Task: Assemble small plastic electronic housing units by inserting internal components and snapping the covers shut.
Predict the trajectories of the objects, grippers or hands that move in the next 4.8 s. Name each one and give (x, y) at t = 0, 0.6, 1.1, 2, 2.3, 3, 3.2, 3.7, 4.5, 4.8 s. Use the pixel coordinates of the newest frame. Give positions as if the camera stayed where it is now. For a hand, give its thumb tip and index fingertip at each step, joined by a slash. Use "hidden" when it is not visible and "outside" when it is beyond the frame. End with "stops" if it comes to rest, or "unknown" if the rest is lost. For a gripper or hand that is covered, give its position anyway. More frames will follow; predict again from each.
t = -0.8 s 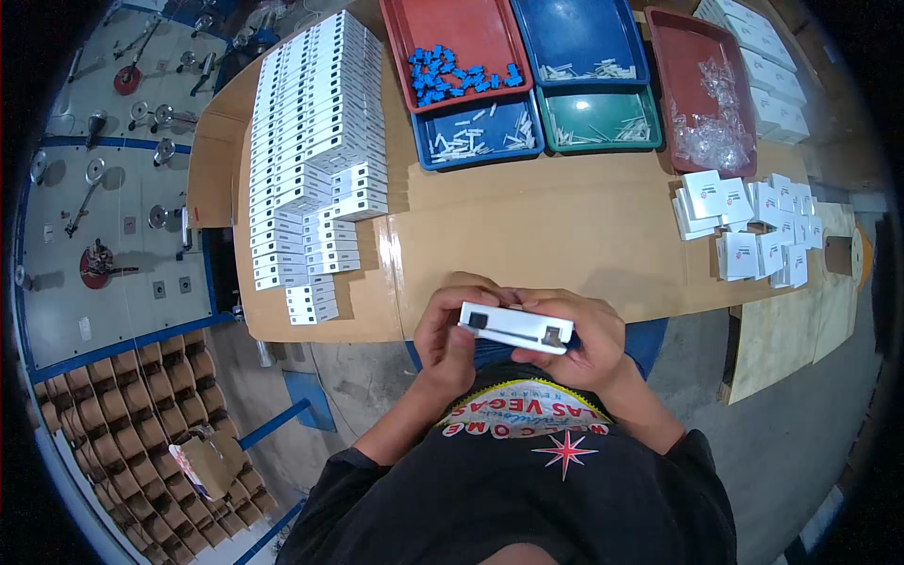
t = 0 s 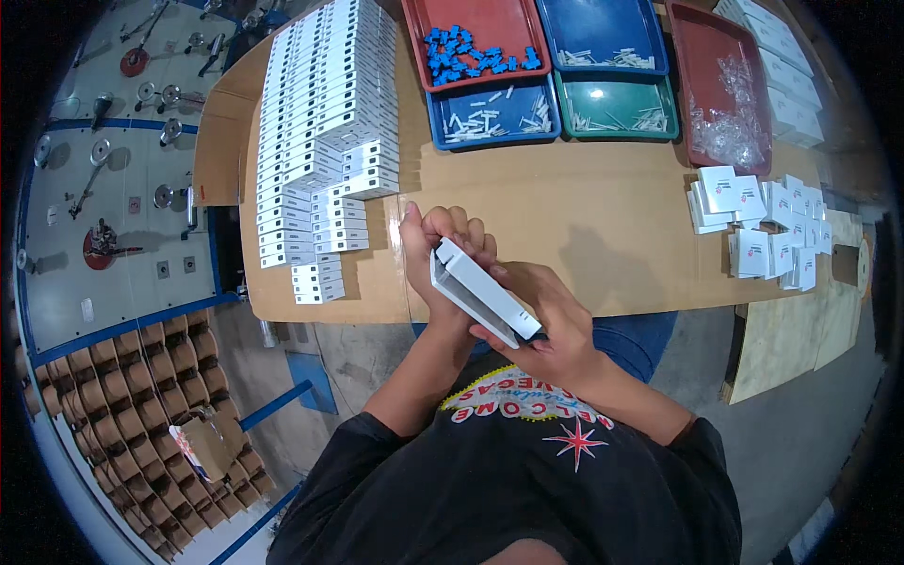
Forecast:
white plastic housing unit with cover: (484, 294) (480, 270) (484, 274) (492, 266) (493, 271) (496, 284) (489, 271) (494, 268) (494, 248) (499, 245)
left hand: (404, 205)/(447, 245) (436, 205)/(459, 238) (443, 205)/(461, 238) (430, 205)/(453, 235) (418, 208)/(456, 245) (432, 218)/(467, 258) (430, 207)/(458, 244) (440, 206)/(461, 234) (447, 215)/(476, 224) (440, 213)/(459, 236)
right hand: (482, 329)/(498, 267) (494, 303)/(494, 255) (486, 310)/(500, 250) (492, 298)/(508, 248) (496, 293)/(509, 248) (488, 296)/(497, 255) (478, 283)/(488, 236) (480, 281)/(487, 229) (496, 288)/(504, 239) (505, 280)/(513, 236)

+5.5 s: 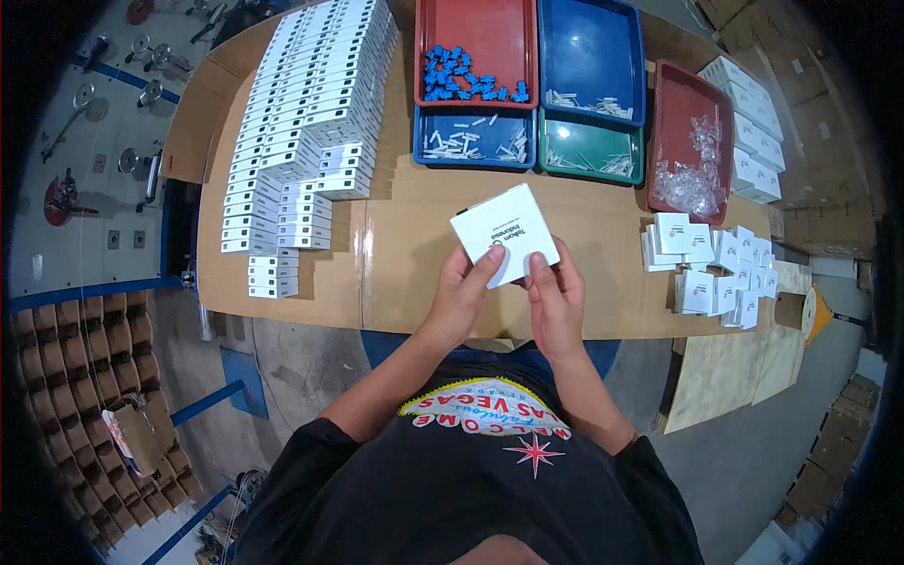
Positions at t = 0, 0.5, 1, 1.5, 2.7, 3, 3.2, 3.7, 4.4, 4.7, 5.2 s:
white plastic housing unit with cover: (504, 234) (501, 237) (522, 271) (519, 279) (519, 289) (505, 288) (492, 293) (513, 269) (498, 262) (476, 242) (337, 235)
left hand: (493, 248)/(499, 232) (495, 255)/(499, 229) (513, 300)/(516, 266) (507, 309)/(515, 275) (497, 300)/(500, 272) (455, 266)/(486, 275) (433, 239)/(465, 275) (504, 261)/(500, 253) (458, 281)/(470, 260) (396, 338)/(386, 325) (419, 334)/(376, 326)
right hand: (539, 255)/(527, 234) (538, 258)/(519, 252) (537, 274)/(543, 229) (542, 290)/(536, 255) (535, 308)/(537, 271) (521, 315)/(522, 274) (497, 311)/(497, 276) (532, 248)/(524, 257) (491, 277)/(493, 250) (478, 247)/(479, 238) (356, 241)/(356, 222)

